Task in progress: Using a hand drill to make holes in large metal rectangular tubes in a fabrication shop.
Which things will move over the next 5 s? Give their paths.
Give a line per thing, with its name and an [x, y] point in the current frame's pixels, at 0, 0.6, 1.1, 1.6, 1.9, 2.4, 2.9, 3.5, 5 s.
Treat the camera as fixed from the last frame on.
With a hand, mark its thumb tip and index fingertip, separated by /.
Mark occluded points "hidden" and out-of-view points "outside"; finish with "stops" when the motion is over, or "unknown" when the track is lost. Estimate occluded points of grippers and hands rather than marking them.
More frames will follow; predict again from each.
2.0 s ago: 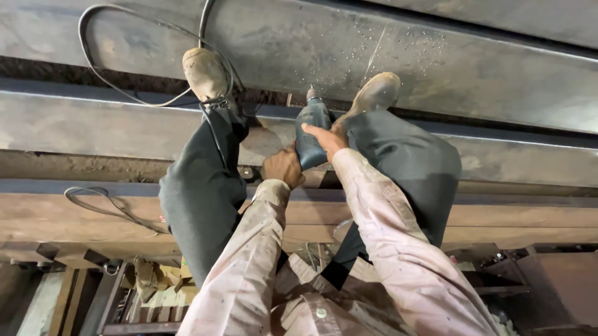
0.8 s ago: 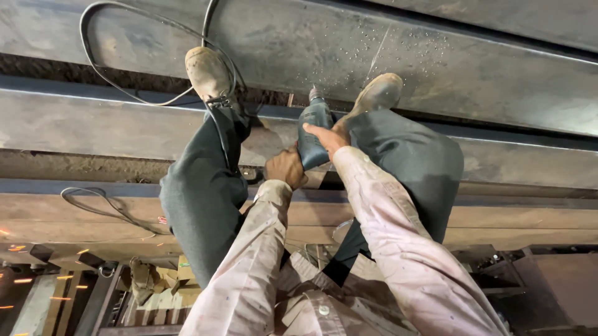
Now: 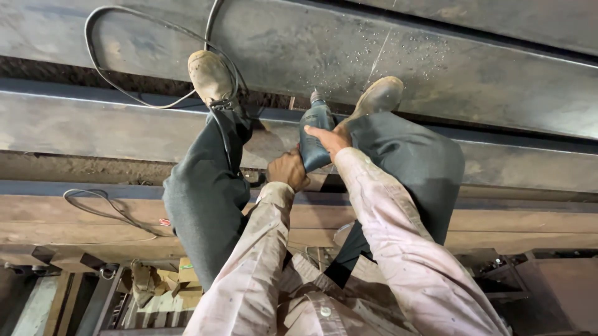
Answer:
blue corded electric drill: [316, 133] [310, 136] [304, 144] [307, 137] [309, 131] [317, 125] [319, 121] [320, 112] [322, 111]
left hand: [302, 176]/[296, 151] [295, 171]/[288, 161] [281, 182]/[277, 163] [284, 176]/[280, 156] [289, 172]/[281, 154] [290, 173]/[286, 147] [295, 165]/[291, 137] [296, 153]/[293, 134] [300, 153]/[296, 136]
right hand: [307, 128]/[312, 133] [310, 135]/[314, 140] [306, 141]/[303, 145] [311, 135]/[311, 138] [312, 130]/[315, 141] [319, 121]/[317, 130] [321, 113]/[321, 119] [320, 108]/[318, 115] [322, 107]/[321, 117]

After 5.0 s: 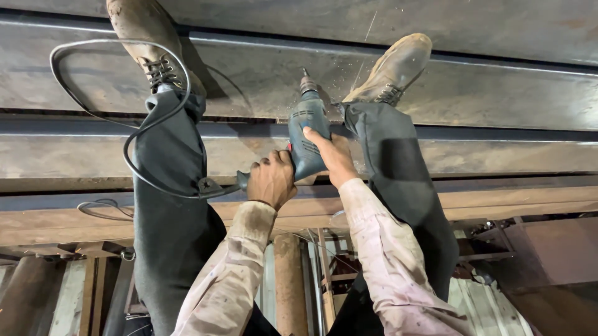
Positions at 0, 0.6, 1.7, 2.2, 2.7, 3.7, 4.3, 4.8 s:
blue corded electric drill: [308, 133] [309, 134] [303, 133] [300, 138] [299, 142] [297, 135] [301, 137] [297, 143]
right hand: [308, 131]/[308, 138] [307, 131]/[308, 137] [298, 134]/[303, 139] [289, 137]/[295, 135] [290, 142]/[293, 141] [289, 135]/[298, 134] [290, 138]/[303, 136] [287, 142]/[306, 141]

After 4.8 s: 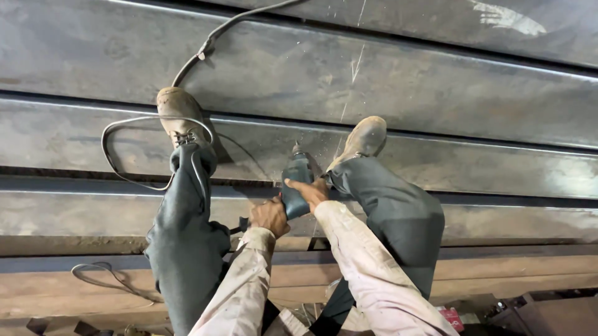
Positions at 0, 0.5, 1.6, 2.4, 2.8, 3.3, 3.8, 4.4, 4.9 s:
blue corded electric drill: [297, 184] [298, 180] [302, 190] [327, 175] [331, 181] [329, 171] [329, 161] stops
left hand: [284, 225]/[276, 204] [286, 222]/[277, 203] [289, 216]/[281, 192] [308, 229]/[298, 196] [302, 224]/[299, 197] [306, 213]/[302, 189] [311, 210]/[305, 185] [314, 205]/[308, 184] [313, 202]/[309, 184]
right hand: [289, 182]/[305, 183] [290, 179]/[305, 180] [295, 174]/[311, 173] [326, 180]/[323, 178] [329, 181]/[325, 179] [324, 169]/[327, 172] [325, 163]/[327, 166] stops

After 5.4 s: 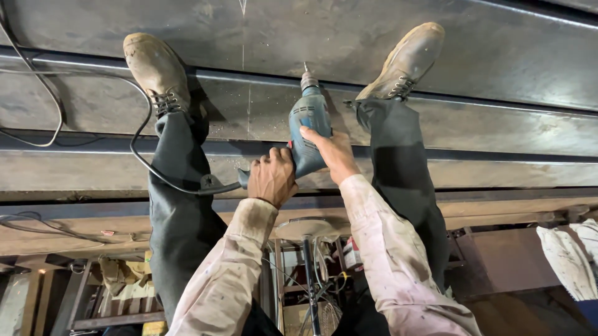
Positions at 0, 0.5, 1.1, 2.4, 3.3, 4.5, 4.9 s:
left hand: [288, 178]/[283, 157] [289, 179]/[284, 157] [289, 179]/[283, 157] [308, 182]/[295, 161] [298, 173]/[292, 160] stops
right hand: [304, 131]/[306, 134] [304, 130]/[306, 132] [304, 129]/[307, 131] [306, 131]/[310, 134] [308, 134]/[319, 135] [308, 130]/[324, 135] [307, 129]/[328, 134]

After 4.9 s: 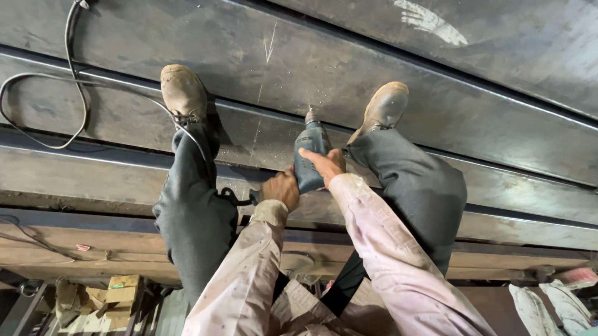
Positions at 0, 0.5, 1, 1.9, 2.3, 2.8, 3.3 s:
blue corded electric drill: [311, 155] [311, 154] [311, 151] [300, 150] [295, 143] stops
left hand: [290, 188]/[286, 178] [291, 191]/[287, 178] [293, 187]/[288, 173] [275, 176]/[270, 169] [274, 193]/[268, 167] [277, 191]/[270, 168] [277, 189]/[273, 168]
right hand: [301, 151]/[317, 157] [301, 151]/[319, 158] [302, 149]/[321, 152] [300, 144]/[299, 147] [292, 144]/[293, 143] stops

